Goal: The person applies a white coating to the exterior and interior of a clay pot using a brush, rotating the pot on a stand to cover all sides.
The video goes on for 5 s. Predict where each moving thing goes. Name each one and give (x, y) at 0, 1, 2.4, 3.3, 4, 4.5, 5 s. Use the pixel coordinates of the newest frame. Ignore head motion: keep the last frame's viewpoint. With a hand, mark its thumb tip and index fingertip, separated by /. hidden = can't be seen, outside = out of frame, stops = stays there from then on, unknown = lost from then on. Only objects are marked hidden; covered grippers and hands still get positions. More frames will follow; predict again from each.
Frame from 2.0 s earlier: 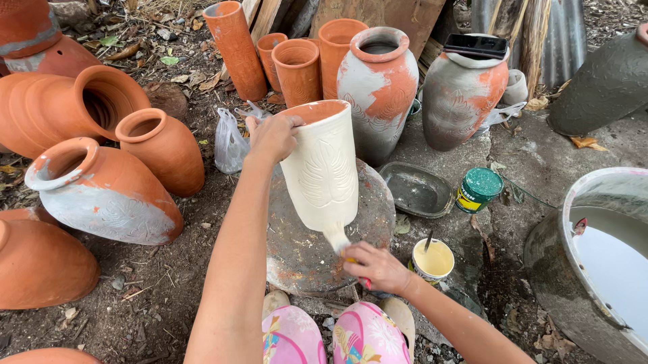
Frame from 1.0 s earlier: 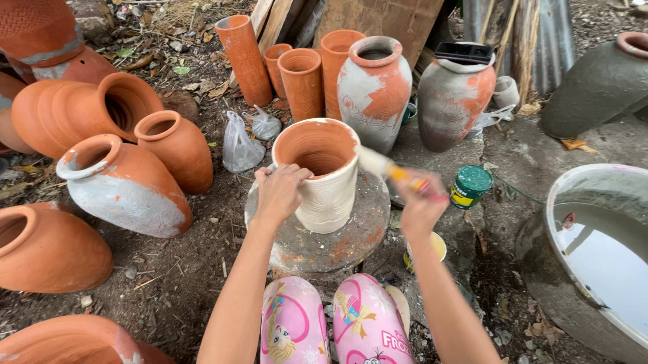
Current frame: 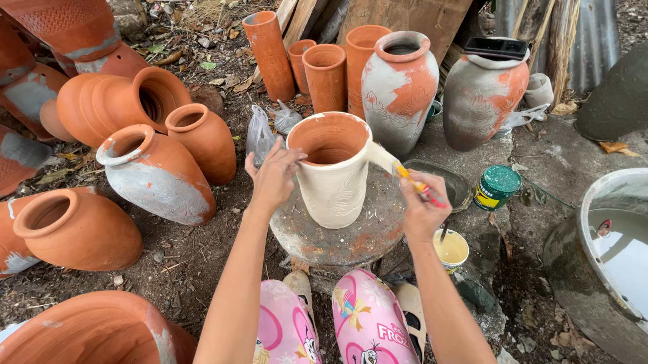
white-painted cylindrical clay pot: (332, 170) (344, 161) (336, 150) (332, 148) (342, 166) stops
paintbrush with yellow and red handle: (404, 173) (390, 171) (384, 184) (401, 193) (468, 232) (483, 246) (460, 255)
left hand: (288, 168)/(302, 158) (330, 132)/(333, 133) (307, 131)/(315, 129) (293, 124)/(302, 120) (299, 177)/(317, 173) (298, 158)/(292, 135) (278, 177)/(283, 182)
right hand: (404, 179)/(412, 177) (399, 171)/(407, 173) (386, 195)/(387, 193) (397, 202)/(401, 196) (465, 228)/(473, 228) (488, 240)/(492, 243) (454, 257)/(455, 252)

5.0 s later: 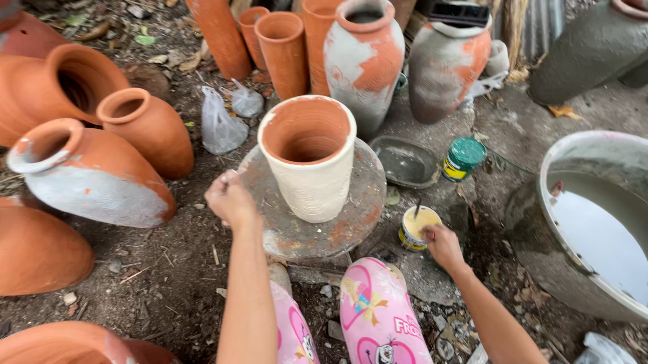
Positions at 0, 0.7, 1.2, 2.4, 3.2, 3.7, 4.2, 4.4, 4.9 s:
white-painted cylindrical clay pot: (310, 160) (312, 161) (342, 158) (336, 165) (346, 167) stops
paintbrush with yellow and red handle: (427, 233) (512, 205) (374, 139) (395, 145) (384, 106) (395, 146) (380, 161) (371, 143) (393, 138)
left hand: (230, 169)/(237, 175) (277, 140)/(268, 138) (326, 145)/(309, 140) (329, 151)/(312, 142) (330, 157)/(317, 145) (343, 156)/(327, 151) stops
right hand: (423, 236)/(423, 230) (527, 198)/(523, 198) (366, 125)/(376, 119) (397, 156)/(394, 143) (392, 112)/(387, 102) (389, 145)/(390, 138) (384, 162)/(380, 153) (371, 147)/(362, 139) (379, 133)/(387, 126)

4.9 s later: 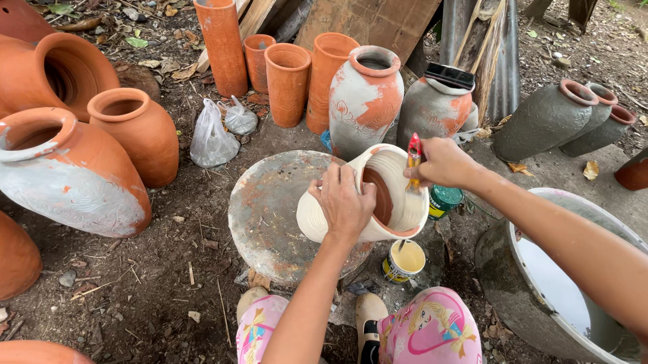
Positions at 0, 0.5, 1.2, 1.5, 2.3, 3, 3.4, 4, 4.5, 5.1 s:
white-painted cylindrical clay pot: (375, 195) (366, 183) (344, 182) (339, 192) (339, 174) (345, 170) (329, 169) (331, 191) (381, 210) (383, 216)
paintbrush with yellow and red handle: (414, 175) (402, 205) (423, 176) (410, 217) (422, 253) (411, 260) (438, 261) (498, 233) (392, 177) (418, 177)
left hand: (366, 184)/(354, 178) (347, 168)/(335, 163) (309, 163)/(295, 163) (305, 175)/(283, 168) (307, 203)/(305, 189) (363, 197)/(348, 191) (370, 183)/(356, 165) (287, 154)/(286, 150) (356, 188)/(350, 173) (365, 185)/(364, 177)
right hand: (402, 168)/(409, 163) (410, 209)/(413, 199) (434, 171)/(435, 168) (423, 228)/(430, 222) (426, 251)/(428, 253) (407, 261)/(409, 260) (448, 252)/(450, 259) (516, 229)/(519, 231) (391, 193)/(394, 181) (417, 193)/(415, 180)

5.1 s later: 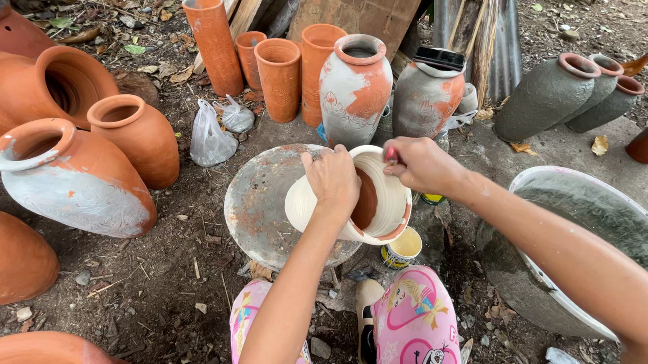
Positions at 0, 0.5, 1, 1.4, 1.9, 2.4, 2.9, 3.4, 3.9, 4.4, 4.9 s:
white-painted cylindrical clay pot: (359, 197) (355, 196) (341, 188) (337, 180) (315, 177) (309, 180) stops
paintbrush with yellow and red handle: (391, 158) (398, 167) (387, 207) (392, 188) (365, 158) (391, 169) (294, 114) (327, 151) (310, 97) (326, 123) (302, 143)
left hand: (344, 169)/(342, 162) (343, 164)/(343, 159) (320, 157)/(322, 152) (305, 145)/(308, 144) (276, 137)/(275, 134) (217, 163)/(220, 169) (200, 186)/(202, 188) (193, 183)/(196, 183) (199, 183)/(201, 183) (202, 186)/(202, 186) (203, 179)/(201, 183)
right hand: (391, 173)/(389, 161) (401, 186)/(394, 172) (396, 214)/(395, 199) (384, 194)/(388, 182) (358, 157)/(364, 148) (394, 173)/(401, 169) (297, 100)/(302, 96) (334, 152)/(325, 143) (304, 94)/(310, 91) (318, 120)/(317, 108) (314, 152)/(305, 150)

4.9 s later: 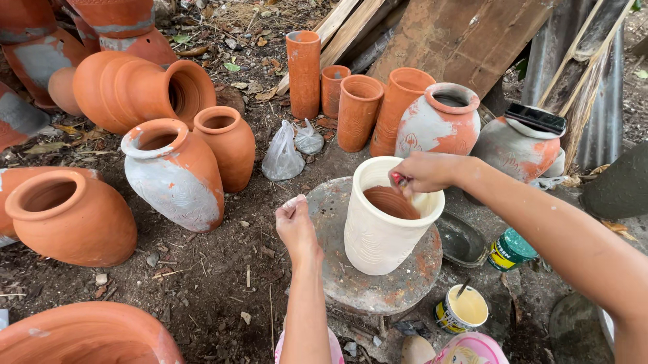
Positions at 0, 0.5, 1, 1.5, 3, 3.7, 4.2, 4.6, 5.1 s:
white-painted cylindrical clay pot: (390, 216) (390, 216) (390, 216) (390, 216) (390, 216) (390, 216) (390, 216) (390, 213) (379, 198)
paintbrush with yellow and red handle: (399, 181) (395, 179) (431, 130) (424, 187) (407, 172) (509, 220) (402, 276) (438, 287) (432, 283)
left hand: (302, 198)/(298, 201) (313, 194)/(316, 191) (321, 195)/(325, 197) (314, 197)/(318, 196) (317, 194)/(324, 199) (304, 196)/(307, 197) (310, 204)/(309, 195) (418, 228)/(422, 210) (394, 190)/(386, 177)
right hand: (410, 192)/(401, 188) (405, 184)/(395, 183) (426, 127)/(437, 119) (425, 181)/(418, 170) (412, 174)/(395, 174) (512, 220)/(522, 215) (407, 301)/(412, 296) (450, 288)/(460, 294) (441, 282)/(450, 286)

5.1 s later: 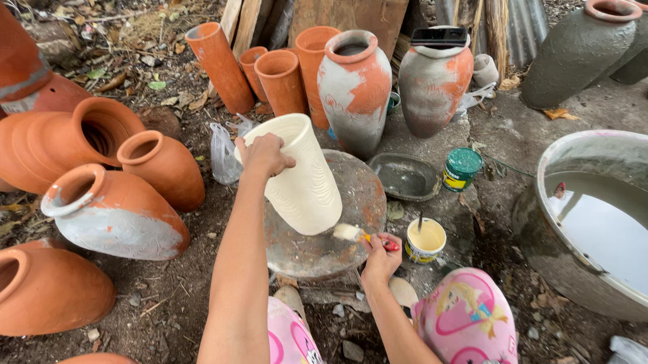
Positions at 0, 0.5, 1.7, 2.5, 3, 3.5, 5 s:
white-painted cylindrical clay pot: (297, 175) (286, 176) (273, 176) (285, 170) (302, 171) (307, 172) (288, 161)
paintbrush with yellow and red handle: (366, 238) (365, 210) (301, 213) (356, 198) (435, 198) (438, 227) (351, 196)
left hand: (293, 165)/(283, 156) (279, 159)/(268, 157) (262, 142)/(247, 144) (282, 148)/(269, 144) (335, 165)/(323, 161) (326, 194)/(313, 167) (287, 134)/(274, 136)
right hand: (373, 233)/(382, 234) (369, 209)/(378, 206) (309, 227)/(314, 225) (360, 196)/(368, 195) (435, 188)/(438, 185) (434, 229)/(438, 225) (358, 195)/(360, 194)

